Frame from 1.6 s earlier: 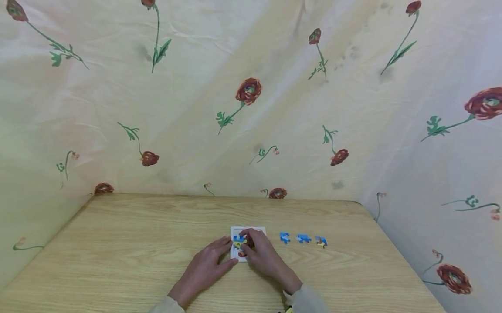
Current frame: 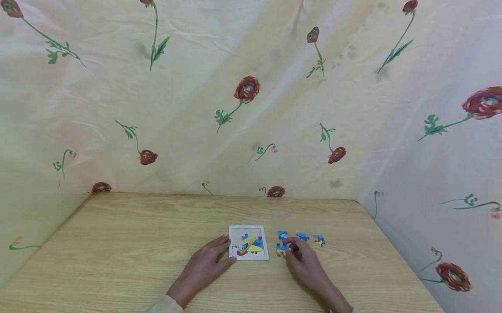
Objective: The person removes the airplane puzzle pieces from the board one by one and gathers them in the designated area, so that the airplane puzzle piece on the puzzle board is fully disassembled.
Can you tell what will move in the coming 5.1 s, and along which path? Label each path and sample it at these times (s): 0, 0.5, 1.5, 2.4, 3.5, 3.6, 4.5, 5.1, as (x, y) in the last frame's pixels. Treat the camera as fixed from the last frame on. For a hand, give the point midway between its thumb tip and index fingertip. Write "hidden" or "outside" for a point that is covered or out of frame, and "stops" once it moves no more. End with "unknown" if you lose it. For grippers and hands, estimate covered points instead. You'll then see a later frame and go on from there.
right hand: (293, 248) (297, 249) (295, 252) (295, 252) (281, 243) (278, 242) (259, 240) (255, 238)

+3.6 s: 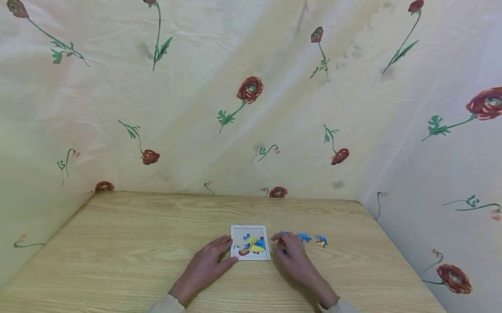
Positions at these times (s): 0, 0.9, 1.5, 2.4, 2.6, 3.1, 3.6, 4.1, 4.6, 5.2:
yellow and blue knobbed puzzle piece: (250, 241) (250, 241) (250, 241) (250, 239) (250, 238) (249, 238) (249, 238) (259, 238) (271, 241) (287, 246)
right hand: (280, 244) (261, 241) (257, 239) (255, 238) (255, 238) (256, 238) (258, 235) (269, 237) (281, 239) (296, 242)

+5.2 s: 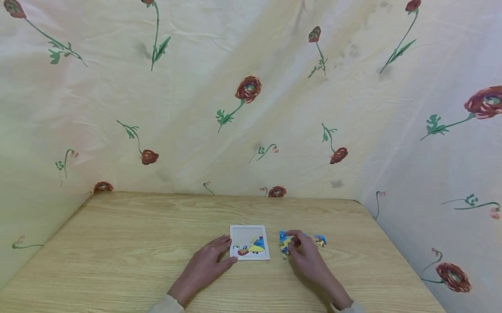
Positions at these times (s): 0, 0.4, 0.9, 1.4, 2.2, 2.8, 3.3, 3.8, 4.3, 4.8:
yellow and blue knobbed puzzle piece: (285, 244) (294, 245) (304, 249) (308, 253) stops
right hand: (295, 241) (304, 243) (314, 246) (316, 250) (315, 251) (315, 253) (317, 251) (307, 245) (286, 243) (273, 242)

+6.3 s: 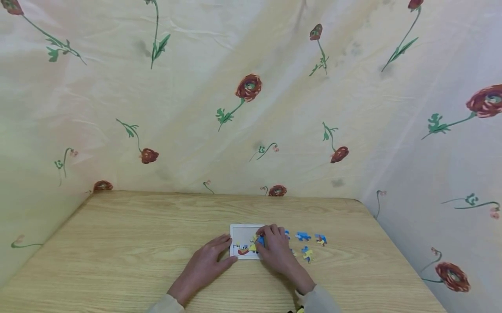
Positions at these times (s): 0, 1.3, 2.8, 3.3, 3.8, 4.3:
blue, yellow and red puzzle piece: (259, 241) (258, 240) (288, 243) (303, 246) (315, 249) (321, 253)
right hand: (265, 239) (266, 238) (296, 241) (311, 244) (323, 246) (331, 249)

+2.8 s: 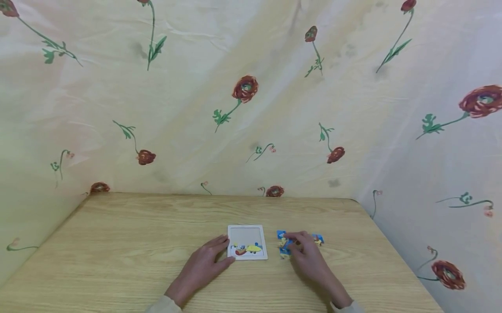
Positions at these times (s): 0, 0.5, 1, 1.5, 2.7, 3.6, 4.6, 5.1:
blue, yellow and red puzzle piece: (285, 243) (300, 246) (312, 248) (318, 253) (320, 255) (321, 255) (323, 256) (325, 257)
right hand: (293, 241) (308, 244) (320, 246) (327, 249) (330, 253) (331, 255) (320, 246) (288, 244)

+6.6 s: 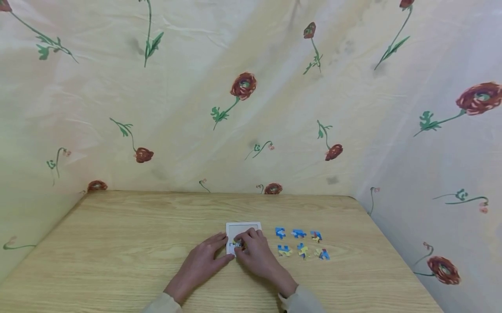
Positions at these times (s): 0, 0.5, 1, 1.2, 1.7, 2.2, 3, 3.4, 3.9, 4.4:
white corner puzzle piece: (235, 247) (234, 246) (235, 245) (235, 244) (234, 246) (244, 247) (270, 257) (279, 263) (288, 270) (289, 272)
right hand: (243, 246) (243, 245) (242, 245) (241, 244) (241, 244) (253, 245) (278, 254) (286, 260) (295, 266) (297, 269)

